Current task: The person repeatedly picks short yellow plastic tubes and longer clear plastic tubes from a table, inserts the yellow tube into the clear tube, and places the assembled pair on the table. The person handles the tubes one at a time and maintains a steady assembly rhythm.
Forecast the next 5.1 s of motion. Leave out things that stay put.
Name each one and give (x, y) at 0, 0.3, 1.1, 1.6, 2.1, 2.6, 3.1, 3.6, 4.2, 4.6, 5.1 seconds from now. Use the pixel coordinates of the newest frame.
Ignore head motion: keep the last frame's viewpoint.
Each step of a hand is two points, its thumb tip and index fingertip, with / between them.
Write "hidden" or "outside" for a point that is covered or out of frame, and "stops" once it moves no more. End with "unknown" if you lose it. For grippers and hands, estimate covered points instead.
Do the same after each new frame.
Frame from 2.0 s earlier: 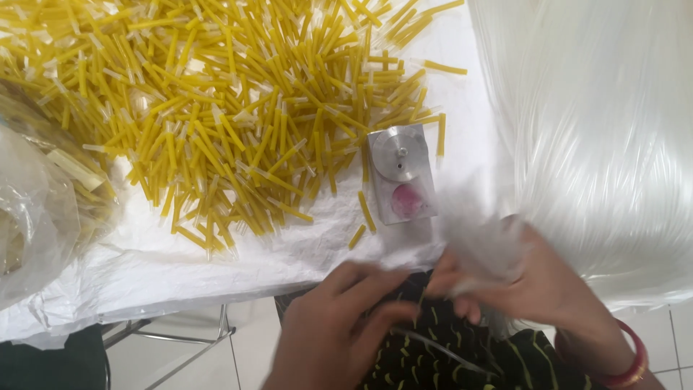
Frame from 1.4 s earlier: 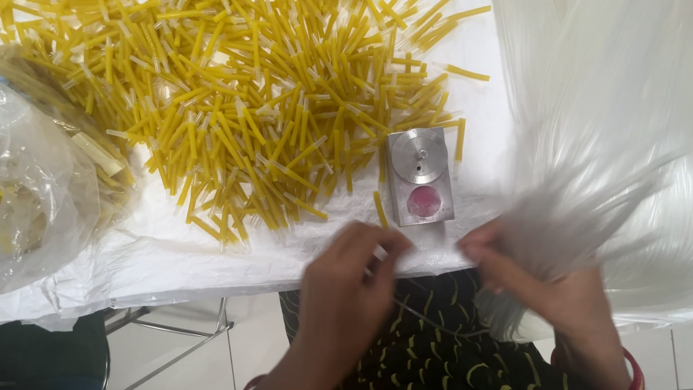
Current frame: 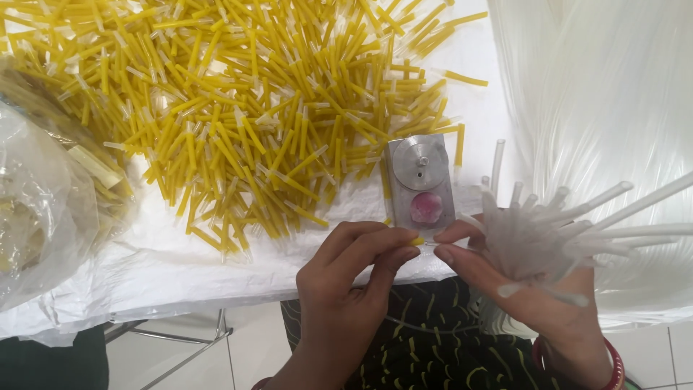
bundle of clear plastic tubes: (536, 241) (516, 238) (496, 219) (454, 241) (532, 205) (552, 194) (529, 204) (515, 185) (549, 216) (499, 226) (500, 216)
short yellow tube: (415, 241) (415, 240) (420, 254) hidden hidden hidden hidden hidden hidden hidden hidden
short yellow tube: hidden hidden hidden hidden hidden (332, 159) (438, 230) (413, 216) (418, 222) (421, 229) (425, 241)
left hand: (407, 252)/(405, 232) (410, 250)/(407, 235) (401, 260)/(414, 244) (428, 296)/(425, 273) (367, 236)/(367, 228) (318, 175)/(313, 159) (419, 246)/(432, 221) (405, 232)/(407, 209) (415, 231)/(411, 217) (414, 236)/(414, 220) (411, 252)/(426, 243)
right hand: (457, 255)/(458, 232) (453, 257)/(447, 232) (435, 254)/(426, 255) (431, 273)/(436, 273) (465, 248)/(456, 240) (482, 207)/(488, 199) (469, 235)/(474, 224) (464, 203)/(471, 199) (459, 236)/(460, 217) (446, 234)/(445, 224) (440, 245)/(438, 248)

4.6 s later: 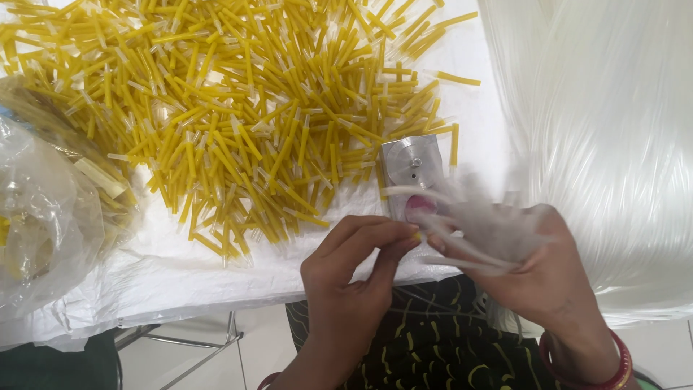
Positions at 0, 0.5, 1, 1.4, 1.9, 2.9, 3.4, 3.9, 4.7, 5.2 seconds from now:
bundle of clear plastic tubes: (493, 230) (494, 219) (453, 281) (553, 224) (488, 196) (474, 249) (525, 248) (532, 241) (502, 260) (531, 273)
left hand: (408, 242)/(408, 227) (407, 258)/(420, 249) (412, 276)/(407, 262) (372, 266)/(376, 241) (358, 231)/(351, 220) (394, 261)/(405, 245) (396, 295)/(404, 278) (403, 276)/(399, 262) (401, 254)/(398, 237) (406, 257)/(400, 244)
right hand: (441, 239)/(440, 230) (436, 250)/(435, 253) (428, 307)/(418, 290) (463, 256)/(461, 250) (458, 228)/(461, 210) (430, 268)/(426, 249) (450, 279)/(443, 275) (457, 278)/(453, 261) (499, 248)/(460, 220) (441, 272)/(450, 263)

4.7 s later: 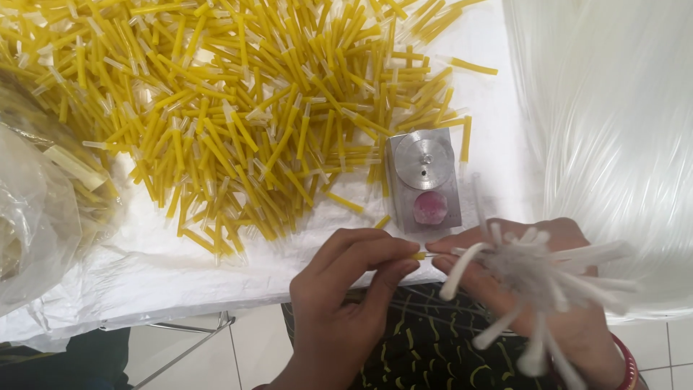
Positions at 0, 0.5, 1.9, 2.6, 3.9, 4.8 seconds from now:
bundle of clear plastic tubes: (520, 271) (544, 276) (511, 261) (557, 246) (468, 290) (572, 205)
left hand: (408, 262)/(405, 245) (413, 266)/(407, 252) (423, 298)/(426, 280) (394, 259)/(398, 232) (412, 308)/(405, 279) (323, 186)/(329, 157)
right hand: (518, 259)/(473, 223) (447, 273)/(456, 262) (442, 288)/(438, 274) (469, 255)/(461, 235) (463, 308)/(459, 307) (493, 224)/(500, 212)

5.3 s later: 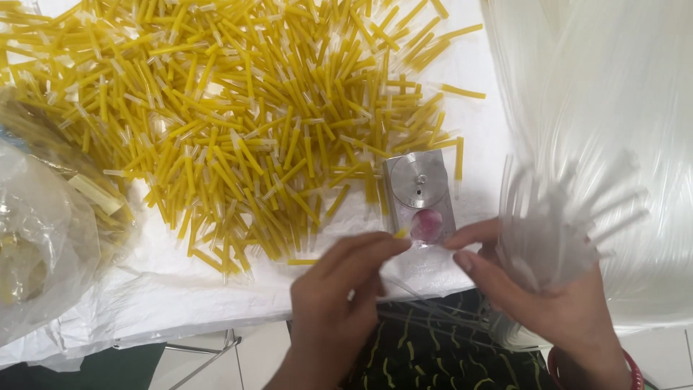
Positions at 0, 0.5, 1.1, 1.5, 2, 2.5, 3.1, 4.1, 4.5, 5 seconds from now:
bundle of clear plastic tubes: (550, 238) (519, 279) (484, 255) (449, 305) (546, 226) (538, 262) (506, 252) (537, 253) (499, 229) (515, 278)
short yellow tube: (400, 234) (414, 266) hidden hidden hidden hidden hidden hidden hidden hidden
short yellow tube: (338, 200) (338, 200) (338, 200) (338, 200) (341, 194) (407, 258) (422, 270) (424, 312) (384, 275) (389, 351)
short yellow tube: hidden hidden hidden hidden hidden hidden hidden hidden (317, 205) (408, 261)
left hand: (373, 264)/(391, 243) (410, 275)/(409, 259) (401, 287)/(415, 271) (425, 333)/(416, 288) (340, 210)/(324, 202) (406, 263)/(404, 245) (402, 277)/(409, 260) (388, 281)/(392, 272) (316, 224)/(325, 208) (403, 267)/(400, 250)
right hand: (468, 260)/(463, 244) (443, 278)/(447, 263) (434, 282)/(429, 282) (463, 317)/(434, 280) (475, 233)/(478, 223) (456, 277)/(456, 256) (439, 274)/(426, 265) (457, 285)/(456, 268) (455, 245)/(457, 226) (439, 267)/(441, 246)

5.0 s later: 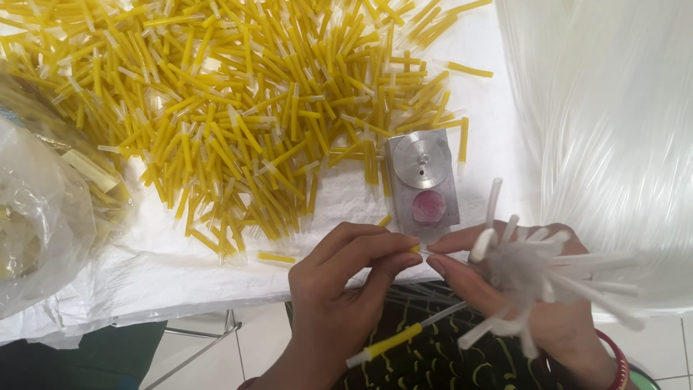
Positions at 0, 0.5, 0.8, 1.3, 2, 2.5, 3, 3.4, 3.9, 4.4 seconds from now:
bundle of clear plastic tubes: (522, 269) (488, 244) (476, 260) (465, 257) (568, 227) (575, 214) (567, 229) (532, 253) (516, 272) (511, 238)
short yellow tube: (393, 340) (402, 324) (410, 348) hidden hidden hidden hidden hidden hidden hidden
short yellow tube: hidden hidden hidden hidden hidden hidden (390, 217) (417, 239) (416, 244) hidden
left hand: (409, 255)/(406, 238) (399, 261)/(404, 255) (406, 287)/(416, 281) (412, 313)/(424, 288) (320, 203)/(298, 198) (351, 224)/(342, 216) (378, 227)/(381, 211) (409, 247)/(409, 232) (408, 250)/(408, 237) (414, 267)/(426, 261)
right hand: (444, 257)/(446, 236) (433, 267)/(424, 253) (426, 276)/(438, 280) (434, 346)/(426, 192) (489, 245)/(489, 231) (492, 231)/(492, 219) (474, 243)/(470, 226) (464, 266)/(453, 247) (457, 265)/(448, 247) (449, 258)/(437, 259)

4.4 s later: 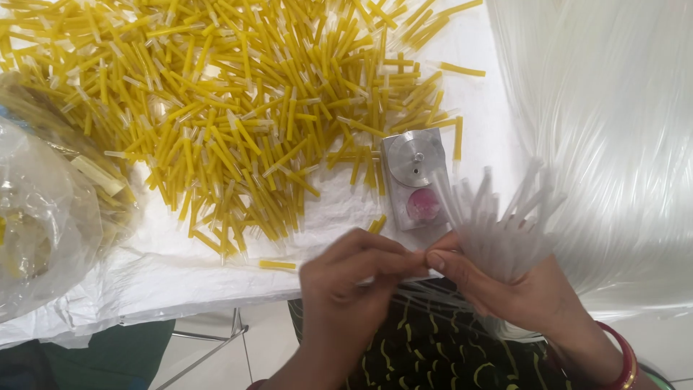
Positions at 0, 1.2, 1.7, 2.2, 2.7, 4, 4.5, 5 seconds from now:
bundle of clear plastic tubes: (500, 238) (527, 215) (540, 244) (525, 258) (500, 240) (519, 241) (549, 230) (529, 214)
short yellow tube: hidden (395, 270) (390, 298) (399, 317) (397, 300) (392, 324) hidden hidden
short yellow tube: hidden hidden (403, 238) (412, 248) (415, 255) hidden hidden hidden
short yellow tube: hidden hidden (342, 196) (342, 196) (342, 196) (342, 196) (348, 200) (393, 234)
left hand: (406, 266)/(417, 260) (367, 179)/(358, 168) (388, 251)/(398, 229) (406, 258)/(402, 240) (398, 262)/(405, 253) (391, 300)/(374, 282) (329, 212)/(344, 193) (384, 259)/(405, 226)
right hand: (441, 258)/(429, 260) (466, 226)/(467, 213) (454, 247)/(453, 229) (446, 262)/(440, 241) (435, 254)/(423, 248) (442, 275)/(434, 268) (474, 236)/(466, 229) (459, 225)/(459, 223)

